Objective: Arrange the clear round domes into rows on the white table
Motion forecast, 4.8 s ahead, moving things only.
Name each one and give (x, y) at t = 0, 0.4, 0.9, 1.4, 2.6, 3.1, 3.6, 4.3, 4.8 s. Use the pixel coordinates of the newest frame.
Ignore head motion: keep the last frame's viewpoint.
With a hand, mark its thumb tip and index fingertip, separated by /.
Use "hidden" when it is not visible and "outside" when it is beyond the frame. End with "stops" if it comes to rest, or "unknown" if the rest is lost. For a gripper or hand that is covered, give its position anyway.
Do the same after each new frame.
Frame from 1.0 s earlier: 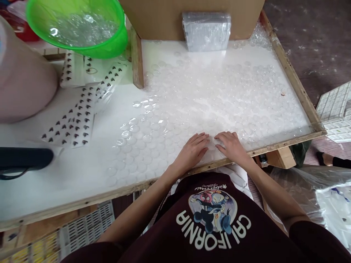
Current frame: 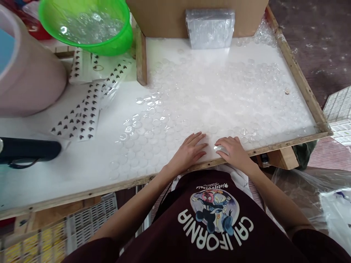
left hand: (205, 151)/(209, 146) (198, 149)/(202, 142) (198, 152)/(202, 142) (199, 151)/(201, 140) (190, 152)/(190, 140) (223, 150)/(227, 145) (218, 150)/(223, 145) (213, 152)/(219, 148) (225, 152)/(229, 150)
right hand: (218, 150)/(215, 148) (222, 144)/(219, 141) (225, 143)/(222, 141) (228, 143)/(225, 140) (224, 141)/(221, 137) (238, 141)/(234, 138) (229, 149)/(226, 149) (226, 146)/(223, 146) (239, 140)/(237, 139)

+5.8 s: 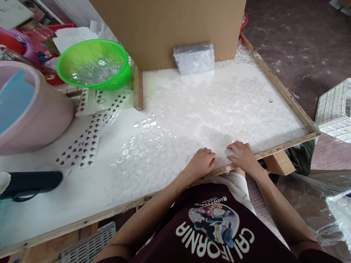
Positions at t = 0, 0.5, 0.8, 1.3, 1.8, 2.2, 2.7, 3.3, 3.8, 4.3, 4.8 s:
clear round dome: hidden hidden hidden hidden hidden hidden hidden hidden (233, 143) (233, 137) (225, 143)
left hand: (215, 159)/(213, 164) (213, 159)/(215, 159) (210, 161)/(212, 161) (213, 160)/(217, 158) (211, 164)/(215, 162) (209, 162)/(214, 160) (211, 160)/(216, 156) (211, 159)/(216, 152) (221, 161)/(227, 155) (222, 162)/(226, 163) (221, 162)/(226, 162)
right hand: (230, 154)/(227, 150) (226, 151)/(224, 147) (217, 152)/(214, 148) (227, 150)/(224, 148) (224, 145)/(219, 142) (220, 149)/(216, 144) (226, 152)/(223, 149) (227, 152)/(226, 152) (230, 143)/(227, 140) (230, 139)/(229, 135) (223, 144)/(221, 141)

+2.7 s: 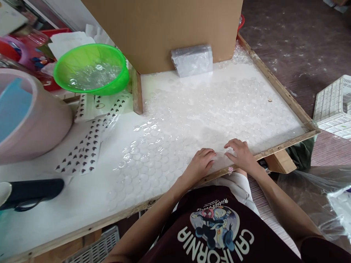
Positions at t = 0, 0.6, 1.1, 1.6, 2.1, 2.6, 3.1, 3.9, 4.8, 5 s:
clear round dome: hidden hidden (234, 143) (234, 137) (226, 144) hidden hidden hidden hidden hidden
left hand: (213, 161)/(218, 157) (213, 160)/(218, 153) (223, 162)/(229, 156) (224, 163)/(228, 164) (223, 162)/(228, 162) (224, 164)/(227, 165) (221, 158)/(226, 156) (218, 152)/(220, 149) (217, 161)/(221, 157) (219, 161)/(223, 157)
right hand: (228, 152)/(225, 149) (229, 153)/(228, 153) (231, 144)/(228, 141) (231, 139)/(230, 135) (224, 145)/(222, 142) (230, 146)/(226, 144) (228, 138)/(224, 137) outside (237, 153)/(235, 150) (237, 148)/(234, 146)

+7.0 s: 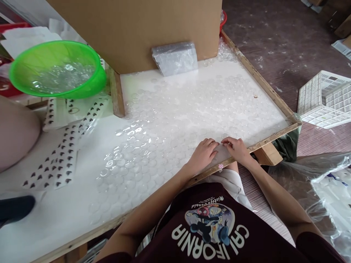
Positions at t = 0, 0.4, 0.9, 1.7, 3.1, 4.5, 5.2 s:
left hand: (215, 151)/(219, 148) (218, 152)/(221, 153) (218, 154)/(221, 154) (217, 148)/(220, 144) (214, 152)/(217, 151) (227, 144)/(230, 142) (231, 139)/(232, 141)
right hand: (226, 144)/(221, 144) (229, 142)/(225, 141) (225, 138)/(222, 136) (226, 140)/(222, 137) (227, 147)/(223, 145) (236, 142)/(231, 139) (237, 142)/(232, 138)

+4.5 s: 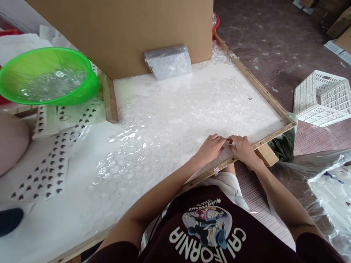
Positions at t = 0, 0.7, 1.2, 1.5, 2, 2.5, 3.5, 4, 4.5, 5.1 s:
clear round dome: (228, 142) (229, 141) (228, 139) (227, 145) (223, 145) (224, 139) (228, 135) (237, 129) (234, 133) (229, 138)
left hand: (222, 146)/(226, 145) (227, 142)/(228, 143) (226, 141)/(229, 137) (227, 147)/(227, 145) (222, 148)/(224, 145) (222, 143)/(224, 139) (224, 137)/(230, 135) (234, 133)/(238, 118) (234, 135)/(237, 119) (231, 142)/(234, 131)
right hand: (232, 144)/(227, 142) (233, 144)/(227, 140) (233, 142)/(231, 144) (234, 144)/(234, 146) (234, 144)/(234, 145) (226, 144)/(224, 139) (227, 138)/(227, 133) (235, 131)/(235, 125) (235, 133)/(233, 133) (260, 132)/(257, 132)

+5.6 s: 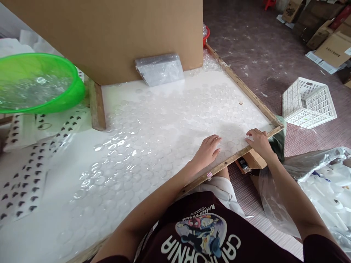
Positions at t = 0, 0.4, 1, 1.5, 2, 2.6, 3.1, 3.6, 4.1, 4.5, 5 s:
clear round dome: hidden hidden hidden hidden hidden hidden (232, 135) (227, 131) (221, 128) hidden hidden
left hand: (219, 149)/(224, 140) (218, 149)/(223, 143) (214, 150)/(218, 148) (207, 155)/(211, 149) (208, 165)/(210, 152) (207, 169)/(211, 154) (205, 169)/(207, 152) stops
right hand: (248, 137)/(247, 137) (242, 138)/(240, 137) (223, 143)/(223, 140) (226, 143)/(225, 140) (220, 145)/(218, 142) (224, 141)/(222, 142) (230, 135)/(228, 134) (226, 133)/(223, 129) (220, 130)/(219, 125) (223, 132)/(222, 130) (229, 135)/(228, 135)

